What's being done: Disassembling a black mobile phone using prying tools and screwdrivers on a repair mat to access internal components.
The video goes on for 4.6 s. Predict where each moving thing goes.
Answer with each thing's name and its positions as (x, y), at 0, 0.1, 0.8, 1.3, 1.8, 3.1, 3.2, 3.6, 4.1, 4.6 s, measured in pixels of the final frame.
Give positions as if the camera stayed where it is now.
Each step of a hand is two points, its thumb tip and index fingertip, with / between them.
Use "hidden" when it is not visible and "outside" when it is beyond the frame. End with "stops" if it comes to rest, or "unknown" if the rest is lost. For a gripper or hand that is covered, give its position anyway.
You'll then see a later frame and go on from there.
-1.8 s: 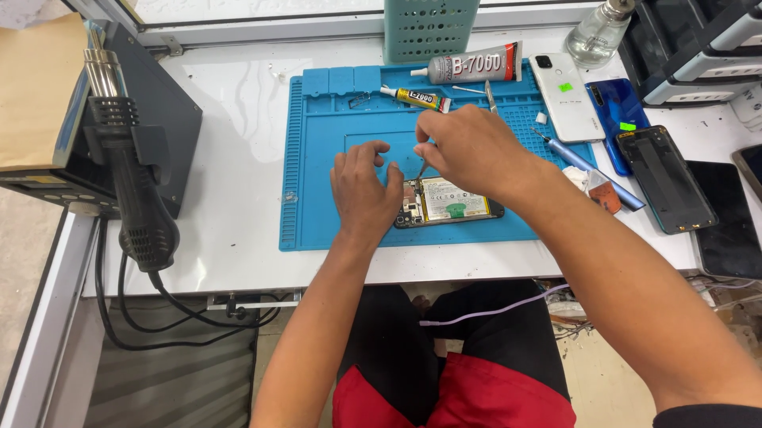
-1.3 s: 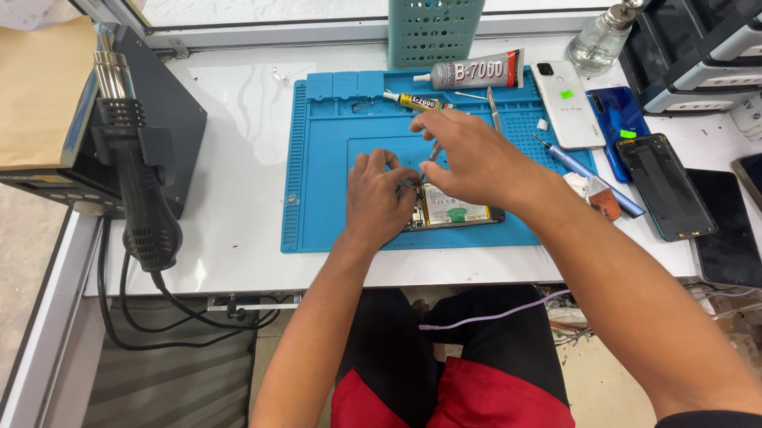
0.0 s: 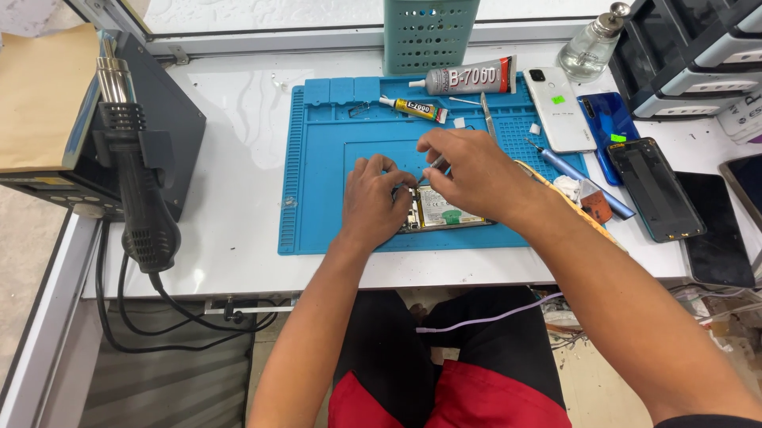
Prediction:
silver precision screwdriver: (433, 166) (435, 167) (438, 169) (457, 151) (475, 157) (449, 203) (449, 204) (441, 203) (434, 201) hidden
left hand: (400, 185)/(410, 187) (401, 186)/(410, 188) (405, 187)/(410, 188) (370, 161)/(378, 162) (341, 128)/(345, 128) (407, 186)/(399, 189) (407, 185)/(399, 189) (399, 182)/(395, 184) (396, 181)/(394, 183) (391, 186)/(386, 190)
right hand: (430, 170)/(421, 149) (433, 166)/(426, 149) (438, 174)/(428, 165) (456, 154)/(452, 149) (474, 161)/(471, 153) (450, 203)/(446, 200) (451, 204)/(447, 199) (436, 208)/(431, 203) (425, 207)/(425, 204) (403, 199)/(398, 194)

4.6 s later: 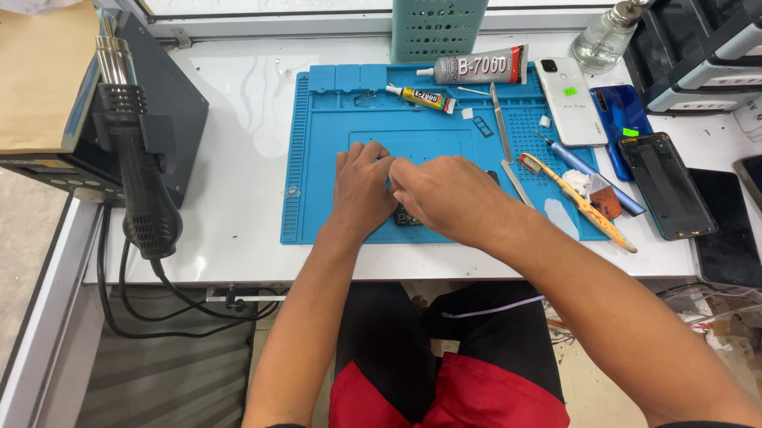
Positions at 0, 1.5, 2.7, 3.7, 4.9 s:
silver precision screwdriver: hidden (422, 192) (428, 190) (446, 189) (437, 187)
left hand: (396, 176)/(391, 180) (401, 168)/(394, 173) (401, 168)/(398, 173) (411, 214)/(415, 210) (374, 143)/(379, 139)
right hand: (408, 189)/(404, 184) (419, 204)/(404, 172) (421, 198)/(413, 175) (442, 194)/(437, 180) (430, 192)/(427, 180)

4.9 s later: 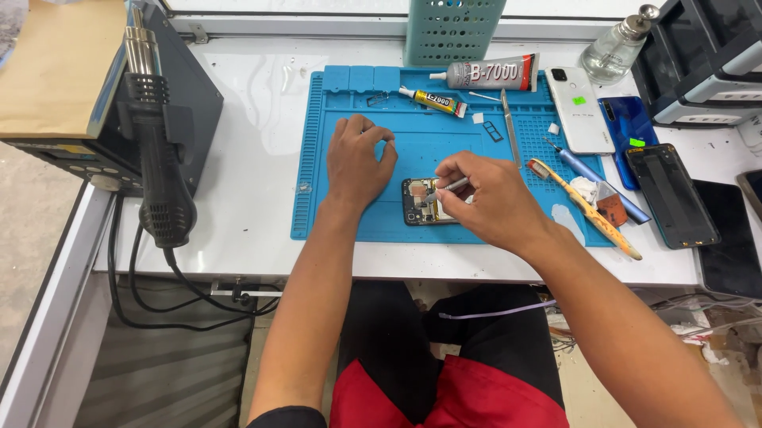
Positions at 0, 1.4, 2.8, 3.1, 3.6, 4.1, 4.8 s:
silver precision screwdriver: (449, 188) (430, 178) (439, 177) (438, 184) (442, 184) (457, 168) (444, 191)
left hand: (385, 144)/(390, 140) (360, 135)/(365, 121) (366, 135)/(370, 121) (370, 135)/(372, 120) (404, 165)/(417, 163) (414, 193)/(424, 190) (380, 135)/(384, 136)
right hand: (441, 192)/(439, 180) (412, 182)/(418, 156) (428, 183)/(422, 166) (430, 187)/(420, 164) (432, 190)/(423, 173) (446, 172)/(446, 160) (433, 198)/(428, 186)

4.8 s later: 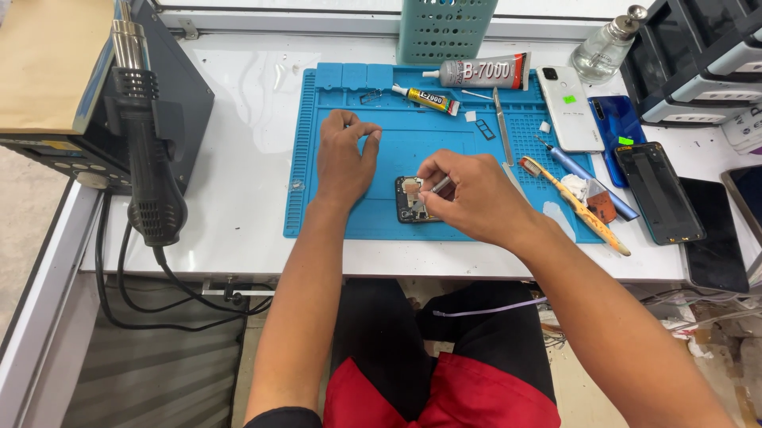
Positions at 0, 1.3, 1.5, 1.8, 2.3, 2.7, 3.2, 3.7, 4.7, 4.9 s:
silver precision screwdriver: (438, 188) hidden hidden (417, 186) (421, 190) (423, 192) (426, 191) (432, 190) (464, 163) (465, 161)
left hand: (373, 132)/(378, 134) (369, 138)/(372, 129) (368, 138)/(370, 127) (366, 138)/(368, 125) (367, 139)/(367, 127) (367, 139)/(366, 126) (366, 138)/(365, 125) (375, 139)/(376, 125) (416, 190)/(426, 182) (415, 183)/(422, 177)
right hand: (427, 195)/(422, 183) (398, 196)/(407, 178) (405, 196)/(402, 191) (405, 195)/(409, 180) (410, 206)/(401, 177) (411, 203)/(409, 176) (419, 199)/(408, 181) (420, 200)/(415, 181) (457, 170)/(458, 157) (458, 166)/(461, 154)

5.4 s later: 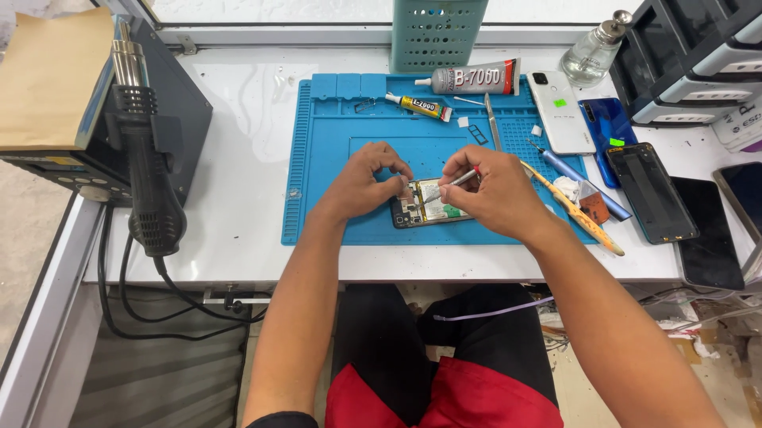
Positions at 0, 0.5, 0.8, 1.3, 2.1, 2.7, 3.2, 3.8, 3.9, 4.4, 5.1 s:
silver precision screwdriver: (456, 183) (459, 182) (458, 182) (454, 176) (433, 191) hidden hidden (413, 184) (413, 186) stops
left hand: (404, 180)/(414, 178) (409, 212)/(413, 205) (414, 209)/(417, 201) (364, 142)/(369, 138) (385, 156)/(387, 148) (375, 151)/(379, 137) (372, 153)/(377, 136) (387, 149)/(383, 137) (386, 152)/(385, 138) (385, 155)/(387, 132) (386, 160)/(393, 138)
right hand: (442, 192)/(445, 179) (454, 187)/(454, 173) (453, 185)/(454, 170) (445, 178)/(450, 167) (422, 198)/(423, 192) (397, 178)/(405, 180) (398, 190)/(386, 168) (405, 195)/(390, 162) (395, 209)/(387, 155) (406, 198)/(396, 173) (404, 205)/(398, 166)

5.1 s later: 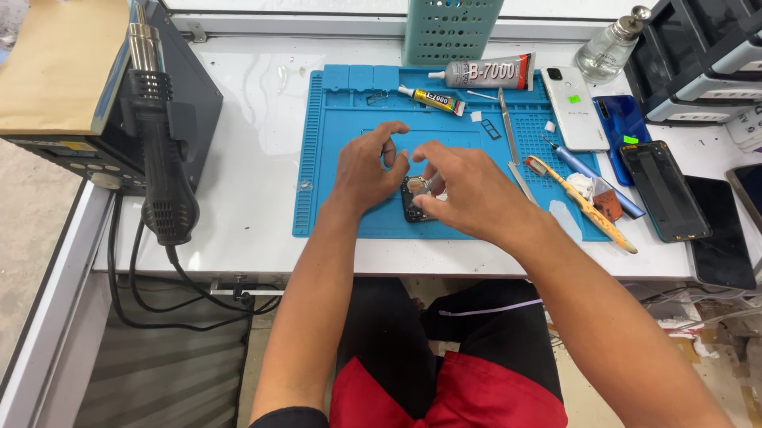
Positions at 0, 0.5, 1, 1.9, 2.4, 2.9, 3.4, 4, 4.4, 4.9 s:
silver precision screwdriver: (431, 183) (439, 180) (440, 181) (446, 170) (437, 171) (435, 162) (433, 169) (427, 159) (419, 160) (419, 161)
left hand: (400, 152)/(408, 130) (404, 160)/(419, 159) (404, 163)/(417, 164) (401, 161)/(414, 163) (403, 162)/(415, 164) (431, 176)/(434, 176) (433, 187)/(432, 180) (382, 146)/(393, 134) (371, 142)/(380, 130) (369, 142)/(379, 131)
right hand: (420, 198)/(415, 158) (434, 190)/(427, 169) (434, 191)/(428, 173) (437, 179)/(436, 162) (430, 177)/(430, 160) (423, 161)/(426, 134) (421, 173)/(421, 144) (416, 150)/(430, 151) (416, 165)/(415, 153) (413, 159)/(416, 157)

